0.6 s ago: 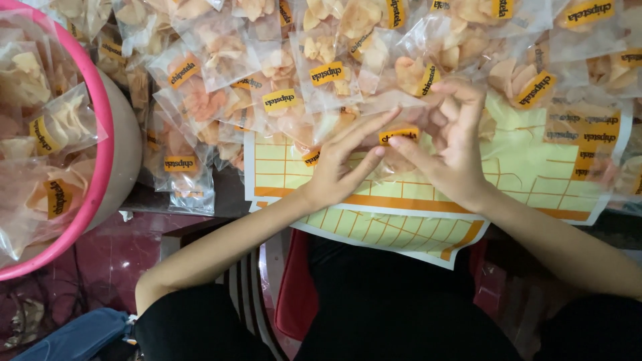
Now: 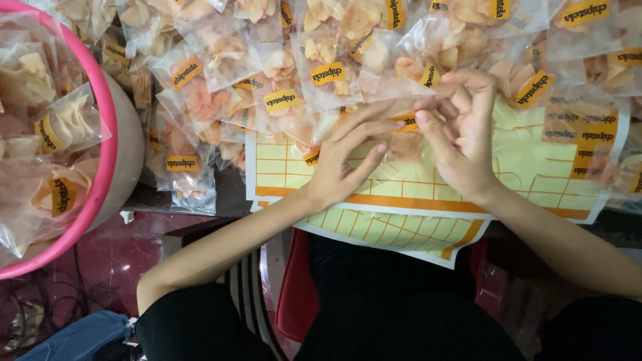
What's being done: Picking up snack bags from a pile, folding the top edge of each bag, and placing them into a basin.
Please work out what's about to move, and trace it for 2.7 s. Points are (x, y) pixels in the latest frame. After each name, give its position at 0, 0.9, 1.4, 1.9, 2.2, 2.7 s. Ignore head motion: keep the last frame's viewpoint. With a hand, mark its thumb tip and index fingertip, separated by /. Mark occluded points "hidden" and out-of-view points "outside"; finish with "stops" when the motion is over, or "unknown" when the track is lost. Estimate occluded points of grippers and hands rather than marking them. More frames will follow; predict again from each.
clear chip bag with orange label: (402, 128) (392, 138) stops
left hand: (384, 144)/(401, 124) (388, 141)/(380, 139) (383, 132)/(404, 126) (385, 139)/(402, 122) (384, 138)/(402, 127) (384, 138)/(400, 128)
right hand: (421, 111)/(452, 75) (398, 137)/(415, 98) (406, 128)/(420, 95) (401, 130)/(415, 99) (398, 133)/(416, 101) (400, 138)/(417, 102)

